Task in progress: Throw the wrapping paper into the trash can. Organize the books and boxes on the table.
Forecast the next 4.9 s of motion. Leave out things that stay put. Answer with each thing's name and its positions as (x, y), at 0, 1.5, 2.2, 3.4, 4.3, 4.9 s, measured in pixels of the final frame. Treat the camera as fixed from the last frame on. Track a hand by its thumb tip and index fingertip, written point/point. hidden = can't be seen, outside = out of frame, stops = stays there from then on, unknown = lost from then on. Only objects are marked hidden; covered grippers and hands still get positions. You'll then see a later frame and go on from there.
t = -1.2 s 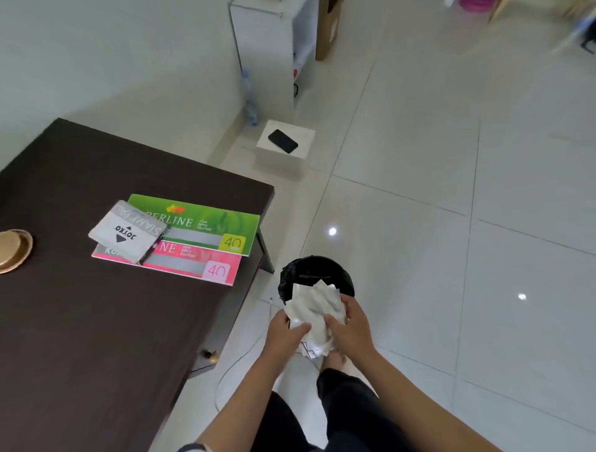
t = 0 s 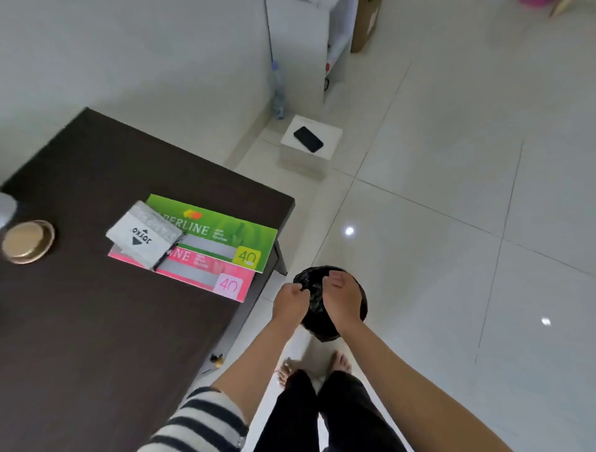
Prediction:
grey Joyko stamp pad box: (144, 235) (133, 228) (136, 232) (103, 195) (57, 145) (59, 144)
green Paperline receipt book: (210, 233) (207, 261) (209, 258) (170, 227) (126, 178) (109, 171)
pink Paperline receipt book: (183, 267) (216, 263) (207, 267) (172, 233) (124, 181) (108, 175)
left hand: (305, 292)/(304, 289) (143, 249)/(137, 250) (133, 244)/(133, 254) (107, 219)/(101, 208) (64, 159)/(41, 166) (140, 208)/(92, 185)
right hand: (327, 280)/(328, 274) (159, 228)/(169, 220) (148, 226)/(141, 218) (116, 194)/(115, 189) (70, 140)/(77, 129) (150, 196)/(131, 160)

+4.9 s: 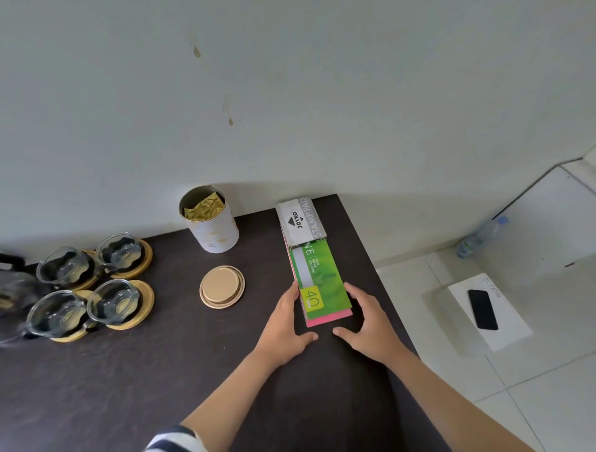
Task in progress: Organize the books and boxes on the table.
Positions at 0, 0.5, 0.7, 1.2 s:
left hand: (317, 337)/(297, 280) (310, 321)/(310, 296) (310, 322)/(310, 299) (309, 334)/(300, 283)
right hand: (333, 329)/(343, 283) (337, 313)/(339, 288) stops

